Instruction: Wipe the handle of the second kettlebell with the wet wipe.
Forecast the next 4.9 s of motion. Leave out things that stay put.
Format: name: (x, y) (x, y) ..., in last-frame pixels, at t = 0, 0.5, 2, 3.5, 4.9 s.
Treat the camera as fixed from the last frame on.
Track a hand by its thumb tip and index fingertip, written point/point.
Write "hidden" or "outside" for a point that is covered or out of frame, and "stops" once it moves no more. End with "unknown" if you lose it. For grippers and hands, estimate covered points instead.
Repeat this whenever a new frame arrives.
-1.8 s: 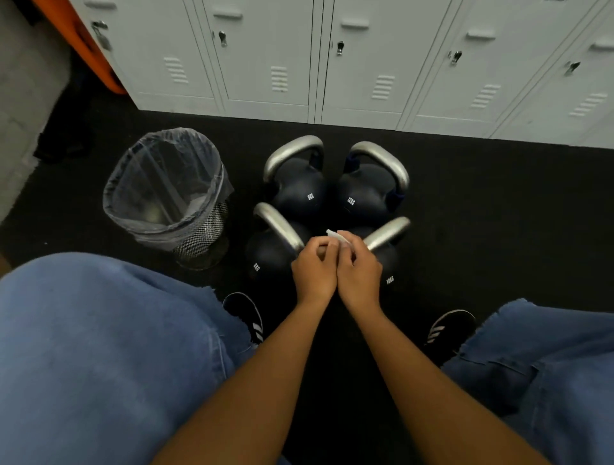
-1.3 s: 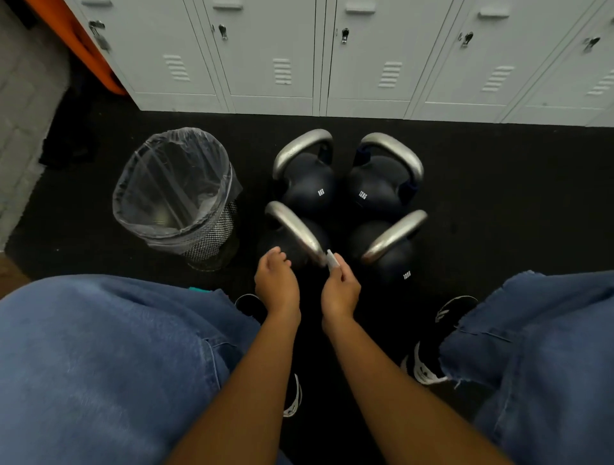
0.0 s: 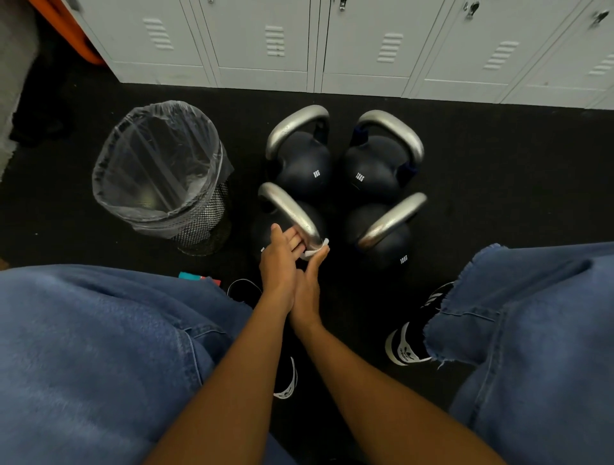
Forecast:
white wet wipe: (316, 250) (314, 248) (301, 227) (269, 208) (269, 192)
left hand: (277, 227)/(303, 229) (268, 222)/(298, 227) (258, 214)/(282, 218) (255, 213)/(290, 212) (244, 212)/(266, 206)
right hand: (295, 255)/(325, 242) (290, 267)/(327, 236) (291, 255)/(312, 218) (264, 222)/(276, 193) (264, 202)/(274, 179)

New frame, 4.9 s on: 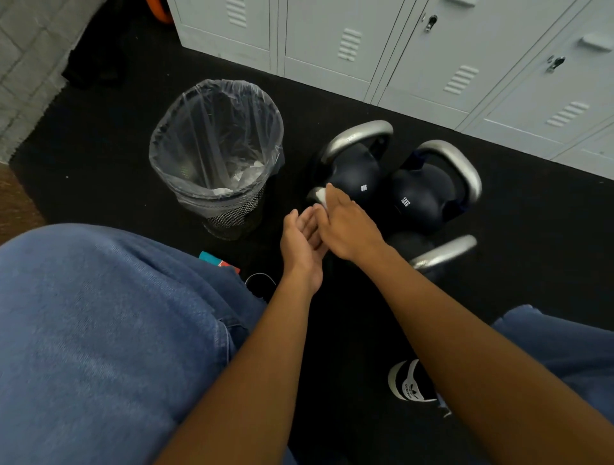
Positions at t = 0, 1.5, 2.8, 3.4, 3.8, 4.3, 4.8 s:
white wet wipe: (323, 197) (342, 204) (319, 183) (315, 190) (312, 195) (309, 201) (311, 192)
left hand: (298, 213)/(317, 211) (332, 200)/(341, 194) (308, 199)/(313, 186) (300, 192)/(308, 201) (308, 168)/(329, 192) (296, 193)/(307, 195) (305, 195)/(322, 193)
right hand: (318, 207)/(330, 185) (347, 214)/(341, 217) (347, 217)/(343, 212) (347, 218)/(345, 210) stops

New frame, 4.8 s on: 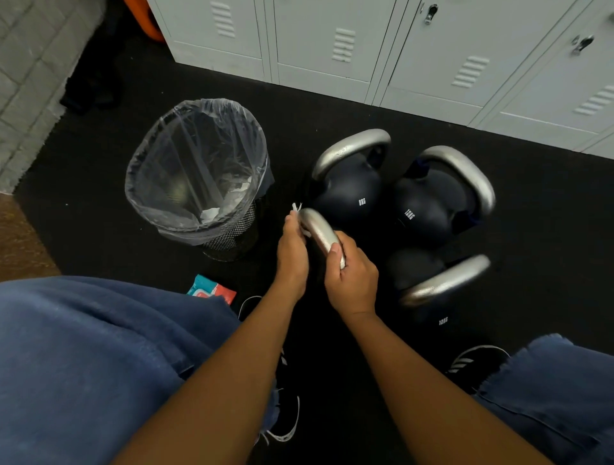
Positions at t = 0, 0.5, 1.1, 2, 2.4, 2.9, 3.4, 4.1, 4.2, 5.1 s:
white wet wipe: (298, 215) (297, 219) (300, 213) (303, 215) (303, 220) (313, 239) (317, 244) (346, 289) (343, 286) (343, 297)
left hand: (292, 218)/(311, 215) (294, 219)/(310, 217) (295, 217)/(306, 213) (312, 215)/(316, 221) (312, 221)/(321, 227) (321, 245)/(336, 244) (326, 253)/(335, 249) (343, 286)/(353, 279) (339, 281)/(348, 274) (340, 293)/(346, 283)
right hand: (337, 243)/(336, 231) (337, 243)/(337, 231) (334, 243)/(333, 229) (345, 248)/(336, 258) (347, 263)/(339, 259) (351, 277)/(350, 261) (357, 283)/(353, 268) (362, 292)/(355, 271) (363, 293)/(354, 272) (362, 298)/(356, 275)

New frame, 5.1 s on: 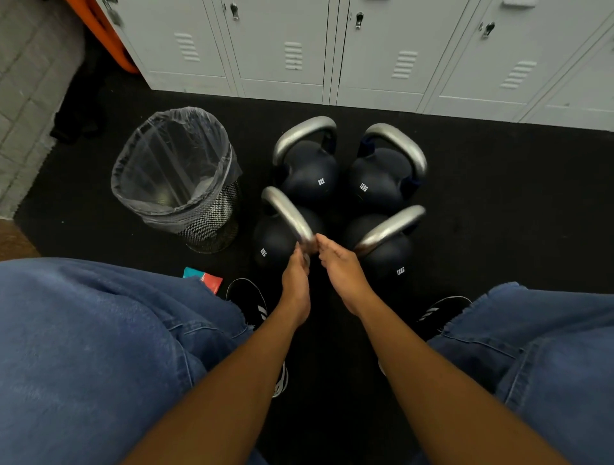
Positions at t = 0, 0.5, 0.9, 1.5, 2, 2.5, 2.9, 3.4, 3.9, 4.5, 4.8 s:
white wet wipe: (306, 256) (307, 258) (314, 255) (315, 247) (316, 240) (311, 232) (314, 235) (304, 221) (299, 217) (296, 215) (295, 214)
left hand: (302, 250)/(309, 245) (301, 248)/(312, 249) (298, 256)/(313, 257) (294, 250)/(309, 237) (293, 240)/(310, 238) (300, 243)/(298, 233) (302, 236)/(295, 228) (297, 229)/(291, 224) (293, 222)/(288, 219) (288, 214)/(285, 213) (287, 211)/(285, 211)
right hand: (321, 253)/(316, 237) (324, 267)/(319, 256) (327, 270)/(321, 264) (314, 260)/(304, 245) (319, 253)/(304, 235) (319, 245)/(305, 225) (315, 251)/(305, 231) (309, 233)/(301, 216) (307, 228)/(300, 208) (311, 239)/(305, 218) (300, 223)/(295, 204)

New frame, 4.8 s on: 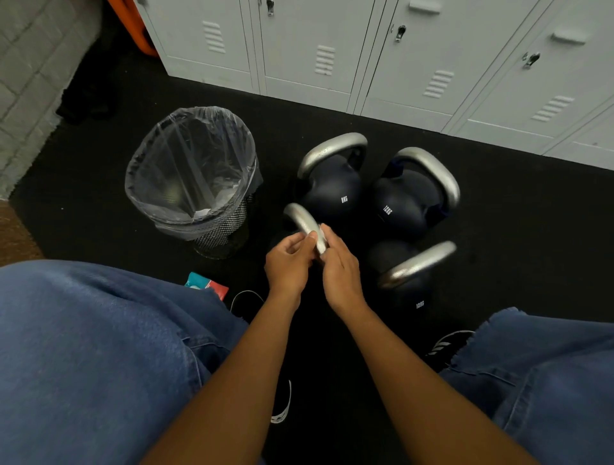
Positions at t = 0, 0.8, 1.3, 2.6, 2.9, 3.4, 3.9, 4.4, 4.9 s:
white wet wipe: (321, 238) (328, 243) (321, 235) (302, 213) (307, 216) (297, 207) (292, 201) (287, 206) (285, 210)
left hand: (315, 235)/(310, 233) (312, 230)/(310, 230) (310, 229)/(309, 228) (308, 227)/(313, 225) (309, 225)/(307, 224) (305, 217)/(287, 213) stops
right hand: (327, 249)/(321, 227) (338, 252)/(323, 233) (334, 232)/(317, 223) (312, 211)/(305, 205) (316, 219)/(309, 212) (308, 205)/(300, 201) (296, 201)/(294, 201) (293, 204)/(296, 208) (294, 200)/(293, 213)

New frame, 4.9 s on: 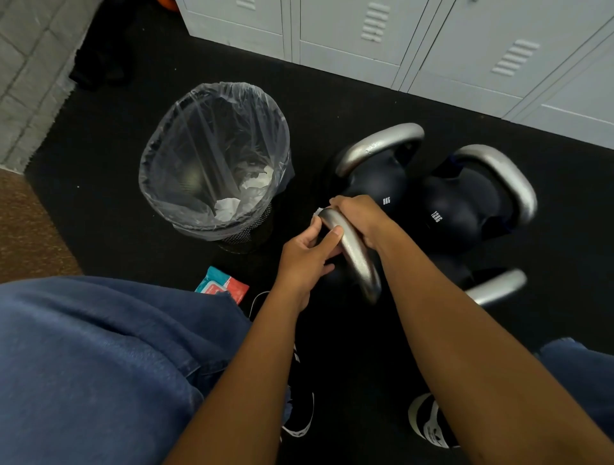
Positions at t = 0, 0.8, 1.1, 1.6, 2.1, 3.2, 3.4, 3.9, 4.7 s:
white wet wipe: (319, 212) (311, 219) (329, 224) (373, 291) hidden (372, 306) (383, 296) (371, 272) (363, 255)
left hand: (343, 229)/(323, 214) (298, 206)/(302, 195) (319, 220)/(322, 207) (368, 276)/(331, 234) (359, 287)/(334, 250) (340, 259)/(355, 263) (340, 266)/(352, 266) (338, 268)/(341, 256) (302, 256)/(310, 243)
right hand: (330, 201)/(327, 215) (329, 190)/(308, 214) (341, 227)/(331, 217) (373, 305)/(387, 280) (383, 297)/(367, 284) (333, 332)/(385, 298) (352, 313)/(391, 285) (351, 312)/(384, 268) (358, 297)/(370, 253)

